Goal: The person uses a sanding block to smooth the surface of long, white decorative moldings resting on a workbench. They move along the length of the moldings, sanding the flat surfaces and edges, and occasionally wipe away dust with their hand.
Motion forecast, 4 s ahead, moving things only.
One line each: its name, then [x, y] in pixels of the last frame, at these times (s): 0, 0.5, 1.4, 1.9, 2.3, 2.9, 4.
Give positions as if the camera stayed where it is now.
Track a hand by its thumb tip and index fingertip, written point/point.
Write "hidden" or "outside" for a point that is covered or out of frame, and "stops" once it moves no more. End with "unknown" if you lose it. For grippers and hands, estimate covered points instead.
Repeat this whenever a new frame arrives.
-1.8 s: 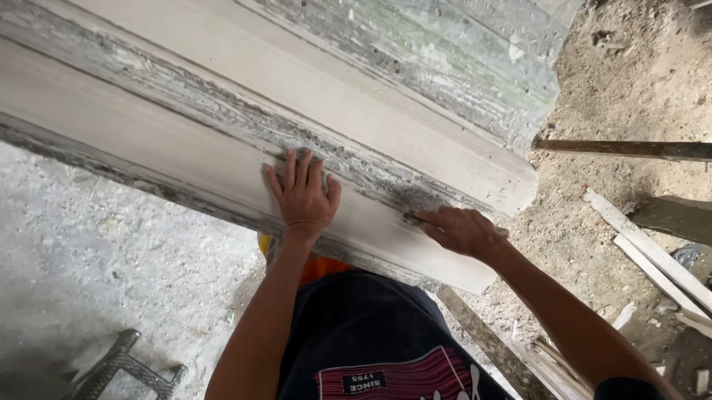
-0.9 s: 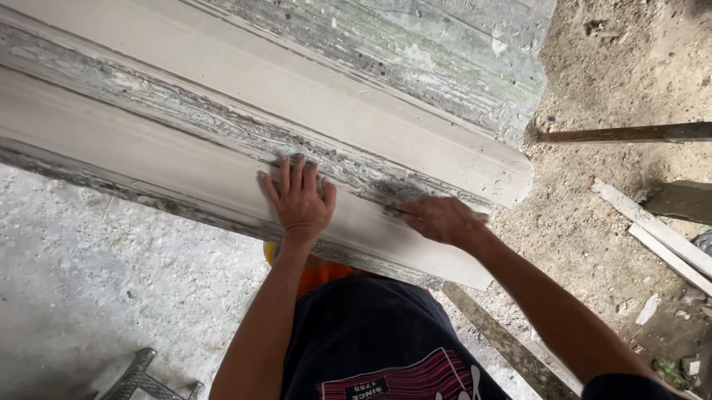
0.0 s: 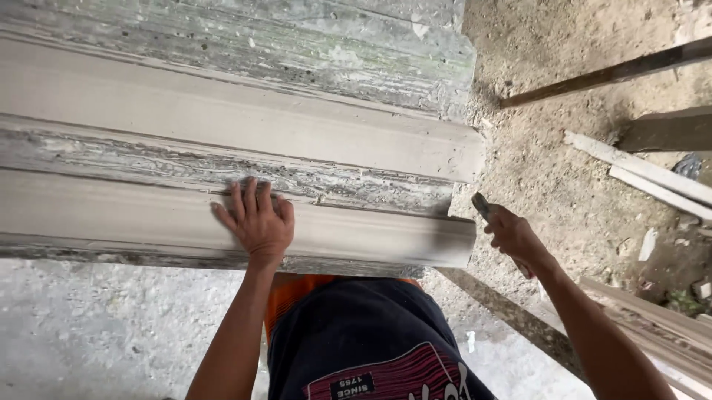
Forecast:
metal scraper with wooden handle: [494, 222] [524, 213] [482, 213] [510, 204] [480, 189] [371, 176] [339, 47]
left hand: [278, 198]/[267, 188] [485, 258]/[470, 246] [311, 182]/[291, 167] [308, 173]/[289, 157] [310, 166]/[291, 152] [223, 173]/[191, 172] [197, 149]/[173, 192]
right hand: [495, 216]/[485, 217] [532, 210]/[520, 204] [471, 214]/[467, 216] [507, 206]/[498, 204] [473, 186]/[476, 207] [360, 181]/[359, 162] [339, 58]/[329, 53]

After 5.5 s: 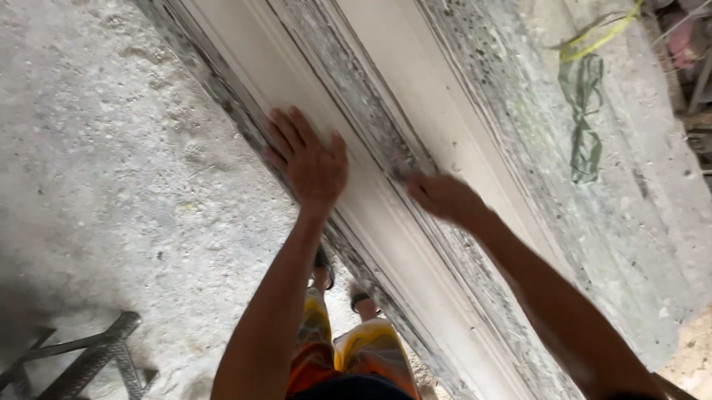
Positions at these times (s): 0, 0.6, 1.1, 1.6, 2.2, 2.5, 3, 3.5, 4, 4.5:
metal scraper with wooden handle: [412, 181] [405, 168] [352, 85] outside outside outside outside outside outside outside
left hand: [333, 131]/[287, 108] [331, 118]/[286, 93] [293, 77]/[245, 37] outside outside outside outside outside outside outside
right hand: [405, 188]/[401, 175] [398, 171]/[391, 154] [343, 85]/[335, 70] outside outside outside outside outside outside outside

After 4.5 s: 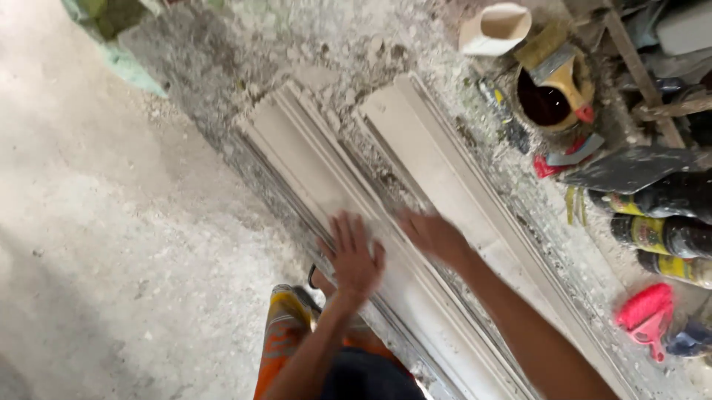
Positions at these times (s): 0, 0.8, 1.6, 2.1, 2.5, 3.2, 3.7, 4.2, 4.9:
metal scraper with wooden handle: [405, 220] [346, 155] [307, 102] [313, 106] [308, 98] [410, 233] [357, 120] [331, 85] [360, 131]
left hand: [377, 240]/[355, 215] [276, 61]/[274, 40] [268, 68]/[271, 61] [267, 65]/[263, 54] [282, 72]/[269, 50] [347, 142]/[353, 115] [316, 78]/[310, 51] [311, 66]/[306, 43] [283, 6]/outside
right hand: [405, 222]/[401, 209] [341, 160]/[341, 148] [303, 106]/[310, 105] [311, 110]/[313, 101] [302, 107]/[313, 90] [409, 243]/[413, 225] [356, 138]/[353, 109] [327, 97]/[328, 82] [353, 142]/[347, 115]

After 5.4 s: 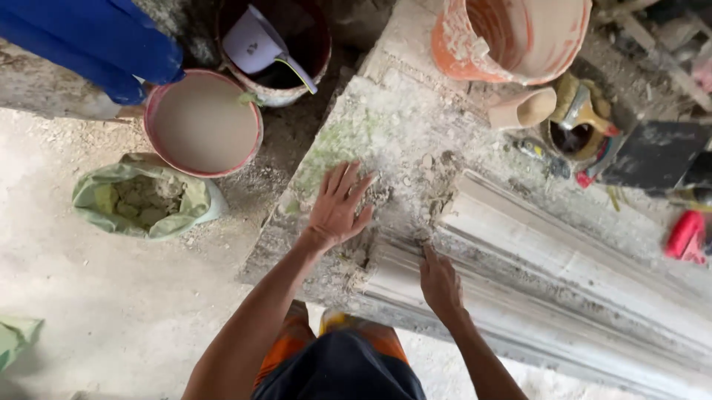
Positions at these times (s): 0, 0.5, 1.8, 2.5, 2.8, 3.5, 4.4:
metal scraper with wooden handle: [427, 253] [403, 242] [382, 213] [400, 168] [551, 193] [517, 161] [420, 219]
left hand: [370, 201]/[367, 173] [422, 199]/[435, 181] [456, 146]/[458, 142] [426, 140]/[426, 141] [424, 129]/[427, 112] [442, 160]/[446, 145] [354, 187]/[360, 150]
right hand: [423, 262]/[426, 243] [395, 240]/[406, 229] [382, 203]/[392, 188] [401, 173]/[399, 165] [538, 184]/[523, 168] [501, 164]/[486, 151] [417, 233]/[396, 207]

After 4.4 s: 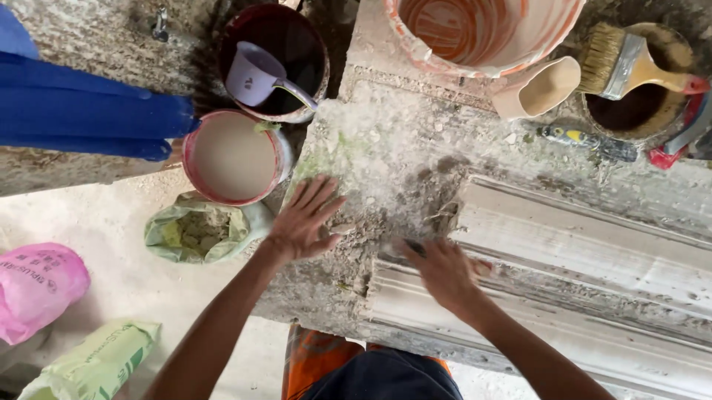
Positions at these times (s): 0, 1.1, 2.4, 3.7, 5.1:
metal scraper with wooden handle: [428, 252] [360, 350] [305, 338] [282, 312] [255, 352]
left hand: [342, 239]/[346, 195] [300, 322]/[326, 280] [183, 292]/[175, 280] [241, 275]/[258, 268] [247, 286]/[271, 299]
right hand: [427, 267]/[399, 243] [355, 364]/[364, 339] [307, 352]/[306, 326] [265, 290]/[271, 290] [257, 360]/[263, 353]

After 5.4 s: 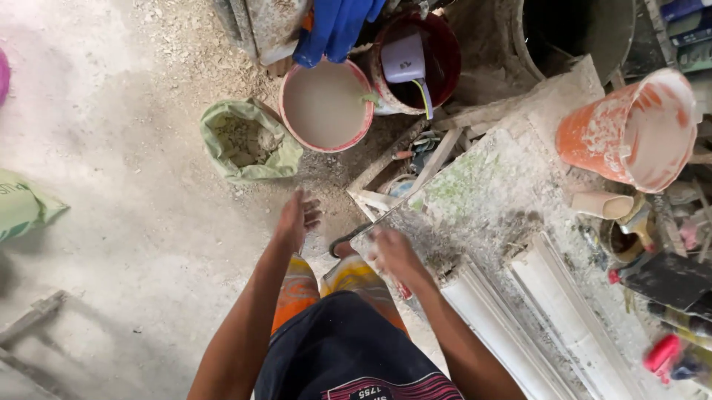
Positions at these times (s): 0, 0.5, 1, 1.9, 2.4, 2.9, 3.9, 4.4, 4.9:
metal scraper with wooden handle: [387, 264] [389, 262] [420, 266] [464, 342] [453, 330] [445, 347] [421, 354] [425, 358] [414, 349]
left hand: [297, 190]/[315, 193] [355, 203]/[362, 211] [369, 199]/[356, 169] [452, 263]/[450, 256] [427, 261]/[419, 244] [394, 231]/[388, 224] [401, 241]/[398, 227] unknown
right hand: [377, 229]/[370, 239] [385, 285]/[390, 258] [406, 281]/[422, 261] [460, 347]/[465, 338] [439, 336]/[454, 326] [441, 353]/[448, 344] [413, 362]/[420, 351] [418, 365]/[423, 354] [405, 356]/[414, 348]

